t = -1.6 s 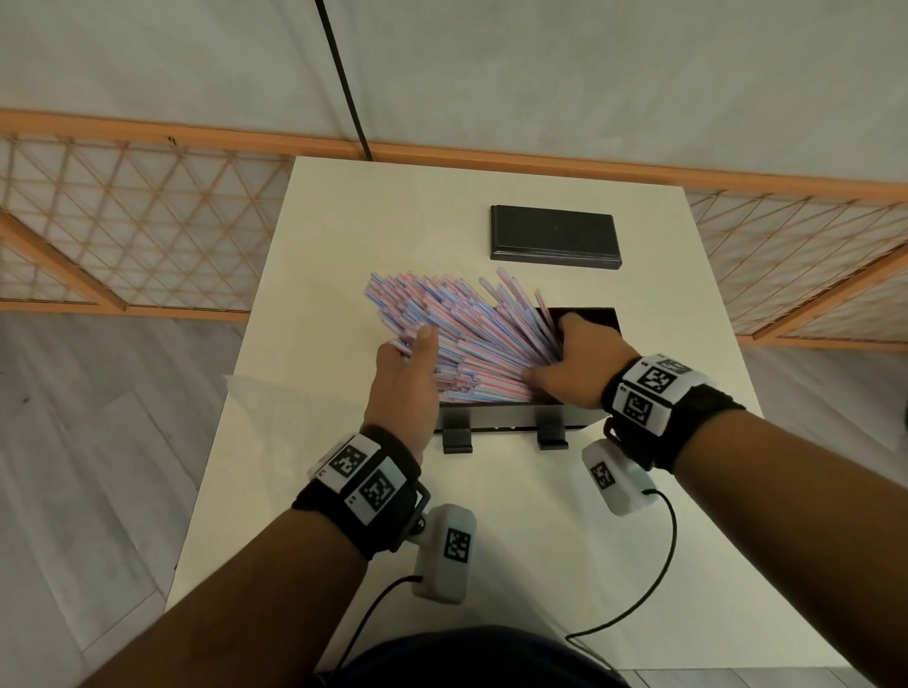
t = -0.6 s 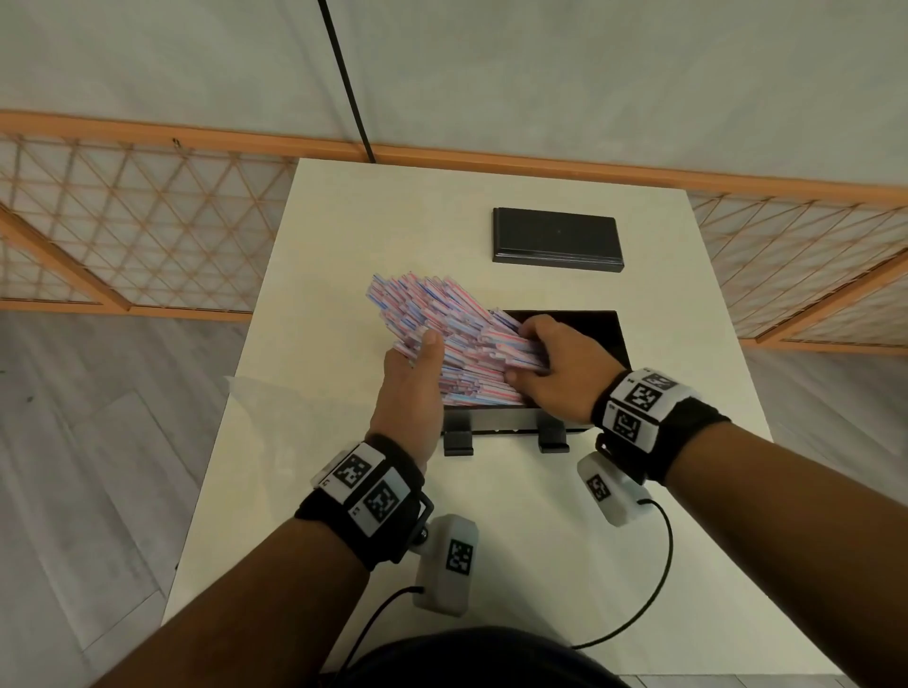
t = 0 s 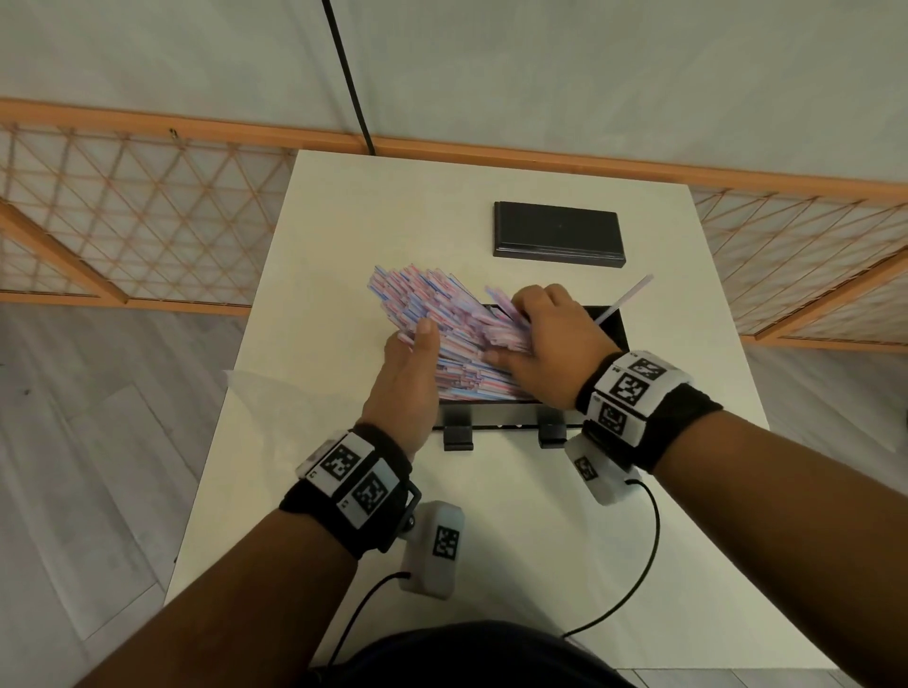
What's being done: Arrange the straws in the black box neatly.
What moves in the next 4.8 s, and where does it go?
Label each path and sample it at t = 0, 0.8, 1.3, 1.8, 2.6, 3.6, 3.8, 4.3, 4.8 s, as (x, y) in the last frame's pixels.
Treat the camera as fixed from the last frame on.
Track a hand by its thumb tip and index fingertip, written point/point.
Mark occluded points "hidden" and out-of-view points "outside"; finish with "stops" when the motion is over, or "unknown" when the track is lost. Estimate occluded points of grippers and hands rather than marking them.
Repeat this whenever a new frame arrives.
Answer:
left hand: (427, 307)/(432, 321) (434, 316)/(431, 337) (428, 322)/(428, 344) (432, 319)/(425, 333) (415, 315)/(411, 307) (412, 308)/(411, 314) (415, 309)/(409, 309) (394, 303)/(358, 294) (408, 300)/(389, 297)
right hand: (486, 355)/(512, 313) (562, 329)/(557, 282) (522, 401)/(546, 394) (488, 390)/(514, 400) (451, 400)/(471, 394) (450, 418)/(465, 350) (457, 419)/(462, 359) (437, 418)/(456, 391) (512, 407)/(526, 374)

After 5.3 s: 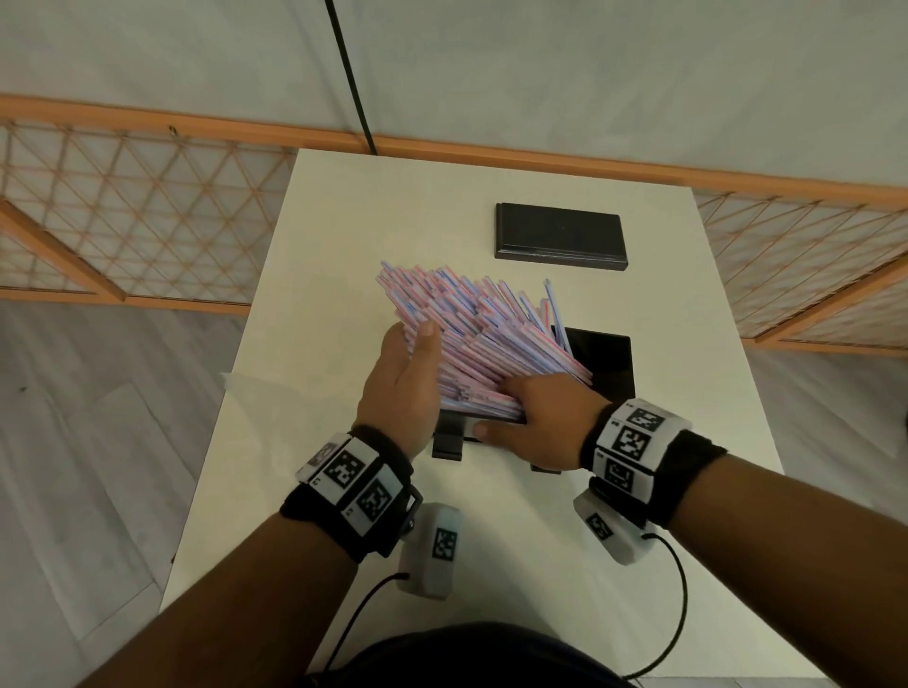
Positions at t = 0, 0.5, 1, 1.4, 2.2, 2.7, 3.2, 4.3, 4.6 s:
pile of pink and blue striped straws: (475, 338) (473, 326) (465, 323) (458, 325) (466, 312) (481, 345) (480, 329) (474, 322) (477, 319)
left hand: (425, 308)/(419, 321) (419, 306)/(418, 328) (418, 296)/(403, 299) (412, 318)/(406, 308) (440, 319)/(418, 294) (441, 319)/(430, 311) (454, 317)/(443, 315) (440, 314)/(436, 331) (455, 324)/(446, 343)
right hand: (472, 429)/(499, 417) (455, 431)/(478, 402) (437, 424)/(463, 360) (454, 437)/(458, 367) (425, 422)/(443, 393) (521, 438)/(548, 413) (471, 414)/(491, 402) (442, 426)/(464, 417) (445, 407)/(469, 400)

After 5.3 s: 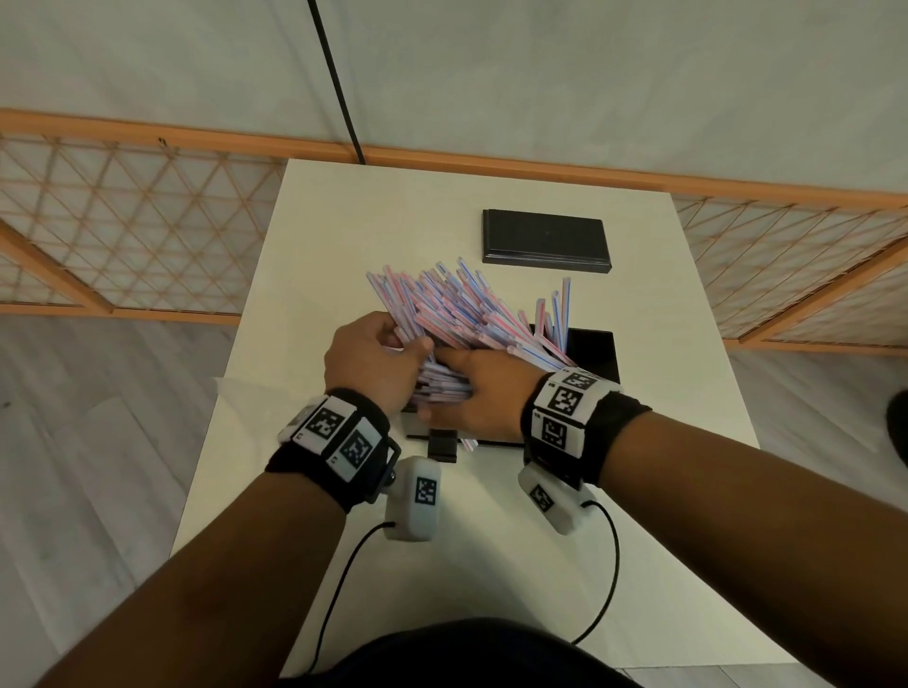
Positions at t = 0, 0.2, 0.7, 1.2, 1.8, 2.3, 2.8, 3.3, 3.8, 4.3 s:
pile of pink and blue striped straws: (465, 321) (465, 317) (460, 328) (472, 329) (475, 345) (479, 354) (466, 349) (477, 358) (472, 352) (492, 357)
handful of striped straws: hidden hidden (394, 297) (396, 291) (392, 268) (410, 296) (397, 259) (442, 254) (447, 213) (451, 174)
left hand: (427, 334)/(409, 349) (441, 330)/(422, 333) (411, 313)/(392, 330) (413, 292)/(400, 307) (403, 246)/(387, 264) (404, 237)/(388, 252) (386, 179)/(363, 214) (453, 177)/(455, 191) unknown
right hand: (416, 411)/(420, 366) (410, 422)/(421, 355) (428, 410)/(438, 368) (443, 399)/(451, 379) (473, 425)/(480, 377) (531, 424)/(555, 372) (496, 393)/(488, 391) (525, 359)/(539, 370) (519, 390)/(520, 377) (610, 245)/(614, 163)

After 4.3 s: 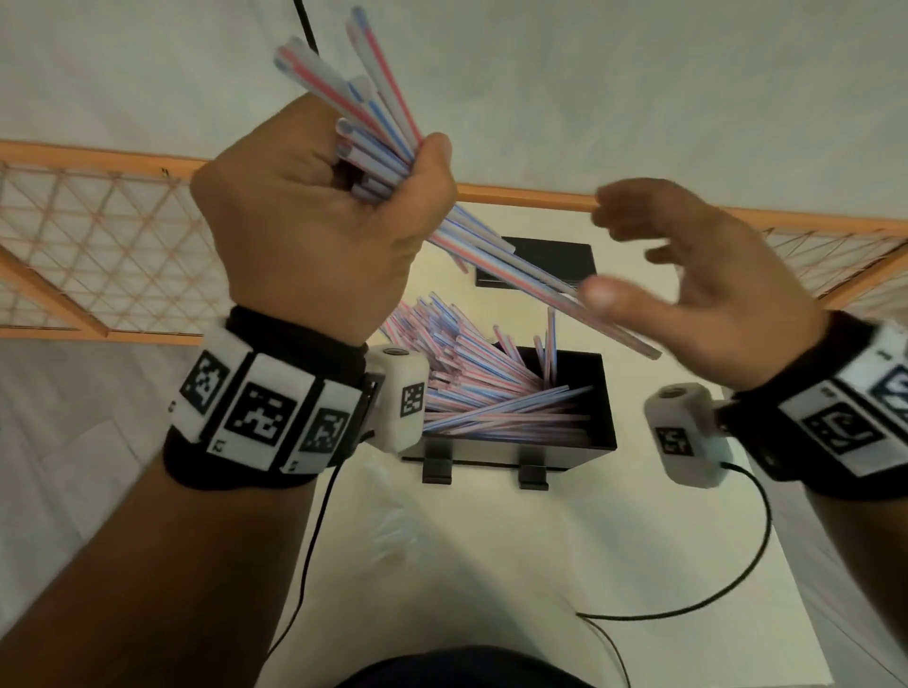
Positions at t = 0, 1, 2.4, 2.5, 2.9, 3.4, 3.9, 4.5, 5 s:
pile of pink and blue striped straws: (480, 380) (480, 380) (468, 370) (464, 370) (465, 370) (464, 366) (467, 370) (467, 367) (460, 372)
handful of striped straws: (443, 213) (496, 298) hidden hidden hidden hidden hidden hidden hidden
left hand: (440, 140)/(410, 188) (445, 208)/(492, 227) (464, 377)/(389, 325) (456, 379)/(389, 329) (442, 371)/(403, 331) (429, 337)/(391, 319) (452, 350)/(375, 328) (472, 360)/(392, 329) (490, 395)/(413, 343)
right hand: (589, 279)/(594, 201) (530, 314)/(565, 322) (511, 421)/(513, 357) (506, 413)/(509, 361) (515, 374)/(519, 342) (448, 447)/(474, 405) (491, 448)/(503, 408) (515, 384)/(530, 371) (481, 345)/(487, 344)

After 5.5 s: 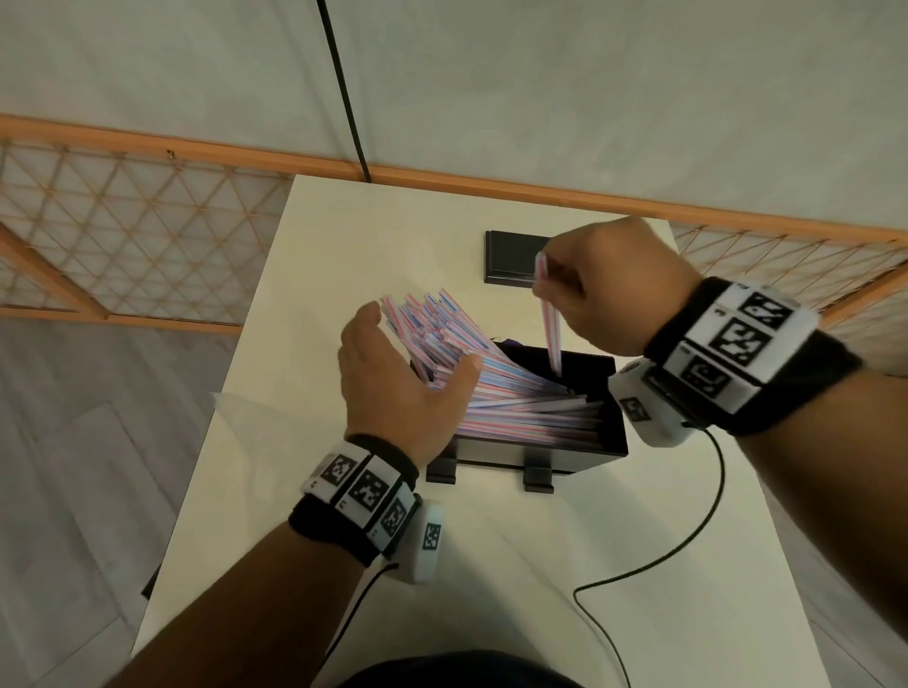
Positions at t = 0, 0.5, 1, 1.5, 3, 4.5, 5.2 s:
pile of pink and blue striped straws: (490, 380) (502, 395) (463, 366) (466, 365) (445, 370) stops
left hand: (474, 358)/(382, 308) (508, 356)/(514, 369) (443, 318)/(377, 317) (484, 328)/(465, 310) (375, 317)/(399, 330) (389, 311)/(416, 325) (413, 328)/(363, 325)
right hand: (539, 282)/(571, 293) (498, 348)/(497, 331) (489, 408)/(513, 366) (473, 407)/(497, 351) (462, 415)/(494, 386) (457, 396)/(478, 374) (466, 421)/(492, 376)

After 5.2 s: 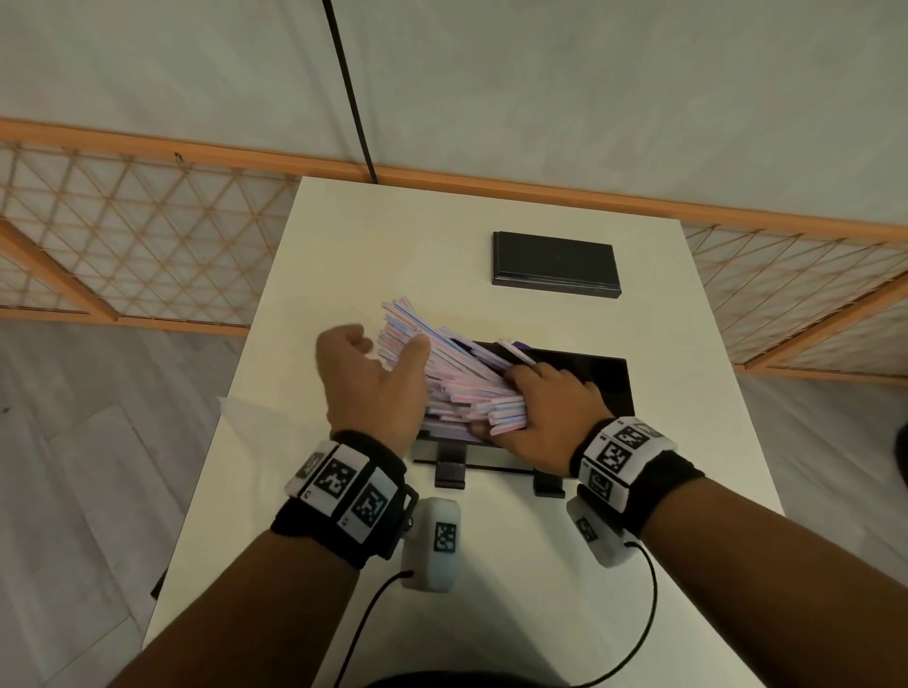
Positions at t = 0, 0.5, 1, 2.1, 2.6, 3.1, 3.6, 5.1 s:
pile of pink and blue striped straws: (454, 376) (479, 379) (480, 372) (483, 381) (453, 381) (451, 379) (461, 382) (467, 381)
left hand: (419, 332)/(369, 329) (500, 324)/(500, 331) (541, 334)/(528, 330) (499, 332)/(511, 331) (415, 279)/(377, 248) (373, 307)/(377, 324) (444, 314)/(428, 303) (379, 298)/(396, 300)
right hand: (474, 426)/(500, 380) (492, 425)/(511, 376) (501, 441)/(515, 393) (491, 418)/(493, 357) (472, 409)/(485, 386) (479, 432)/(502, 402) (480, 427)/(498, 379) (490, 428)/(517, 379)

